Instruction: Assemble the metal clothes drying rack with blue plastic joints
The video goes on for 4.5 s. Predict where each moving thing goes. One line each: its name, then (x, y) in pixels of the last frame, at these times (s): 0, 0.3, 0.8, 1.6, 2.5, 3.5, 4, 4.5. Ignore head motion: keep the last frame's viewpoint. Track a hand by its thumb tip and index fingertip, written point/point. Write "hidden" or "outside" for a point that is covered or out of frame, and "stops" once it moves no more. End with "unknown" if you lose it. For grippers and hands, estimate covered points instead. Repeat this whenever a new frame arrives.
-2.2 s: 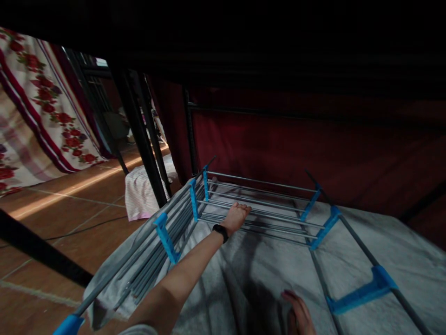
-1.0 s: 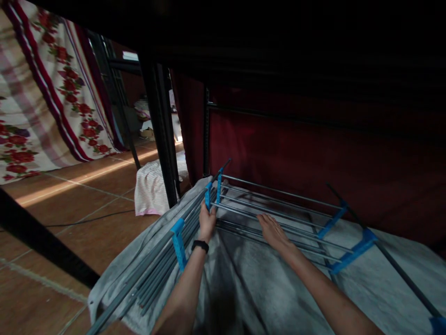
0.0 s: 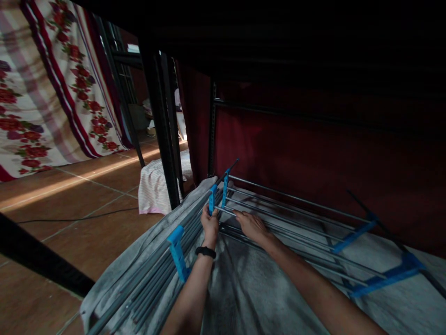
metal drying rack frame with blue joints: (280, 244) (281, 244) (281, 244) (281, 245) (280, 246) (282, 238) (279, 234) (278, 234)
left hand: (216, 209)/(213, 208) (217, 209)/(214, 208) (217, 210)/(216, 208) (218, 206)/(217, 209) (218, 207)/(217, 210) (241, 158)/(239, 153) (237, 170)/(234, 174) (235, 170)/(233, 175)
right hand: (238, 219)/(232, 213) (239, 218)/(233, 215) (235, 218)/(235, 220) (235, 218)/(235, 221) (233, 218)/(234, 220) (263, 190)/(260, 181) (257, 188)/(257, 186) (257, 187)/(257, 186)

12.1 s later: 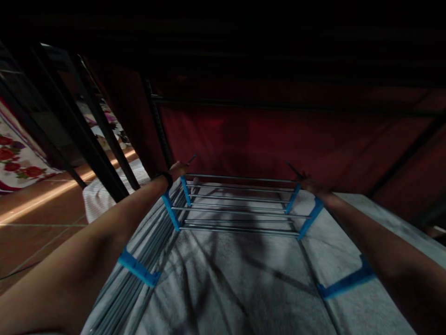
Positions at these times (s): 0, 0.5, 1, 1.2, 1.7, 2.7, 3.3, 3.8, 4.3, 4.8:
gray metal rod: hidden hidden (233, 216) (233, 216) (236, 233) (219, 221) (226, 209) (228, 205) stops
right hand: (296, 178)/(294, 178) (275, 273)/(268, 258) (275, 303)/(272, 283) (275, 300)/(272, 282) (278, 307)/(274, 290) outside/(421, 265) unknown

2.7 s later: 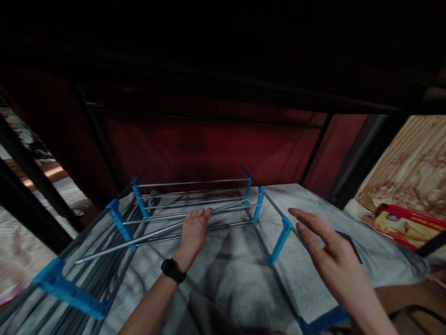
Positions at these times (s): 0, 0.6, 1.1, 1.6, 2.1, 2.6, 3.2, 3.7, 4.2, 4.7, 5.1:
gray metal rod: (178, 225) (185, 213) (187, 210) (189, 210) (190, 210) (189, 205) (199, 205) (206, 205) (209, 204) stops
left hand: (201, 219)/(209, 210) (199, 213)/(210, 205) (199, 210)/(209, 203) (200, 209)/(209, 203) (200, 210)/(210, 204) (199, 208)/(210, 201) (197, 207)/(207, 203) (145, 198)/(144, 191) (125, 208)/(123, 210) (120, 220)/(123, 210) (127, 207)/(125, 207)

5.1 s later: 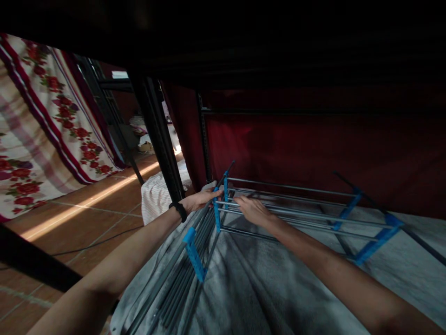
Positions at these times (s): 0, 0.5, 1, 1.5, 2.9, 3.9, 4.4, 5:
metal drying rack frame with blue joints: (286, 233) (284, 232) (285, 232) (285, 233) hidden (278, 226) (281, 229) (285, 230)
right hand: (242, 207)/(233, 203) (220, 204)/(219, 203) (220, 201)/(220, 201) (221, 201)/(220, 201) (308, 183)/(306, 177) (386, 205)/(373, 213) (384, 207)/(373, 215) (385, 204)/(376, 203)

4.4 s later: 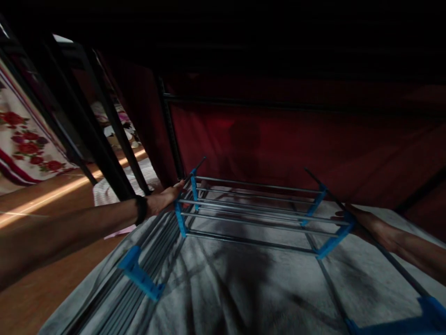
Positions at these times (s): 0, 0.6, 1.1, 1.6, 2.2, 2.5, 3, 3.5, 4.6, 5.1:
gray metal rod: hidden (250, 246) (250, 246) (251, 243) (252, 243) (252, 242) (254, 241) (255, 236) (239, 309) (240, 324)
right hand: (346, 205)/(336, 213) (346, 204)/(339, 202) (302, 304)/(293, 286) (310, 318)/(303, 302) (308, 316)/(303, 303) (308, 316)/(303, 302) (307, 315)/(301, 300) (309, 315)/(301, 297) (323, 322)/(314, 308) (334, 283)/(337, 270)

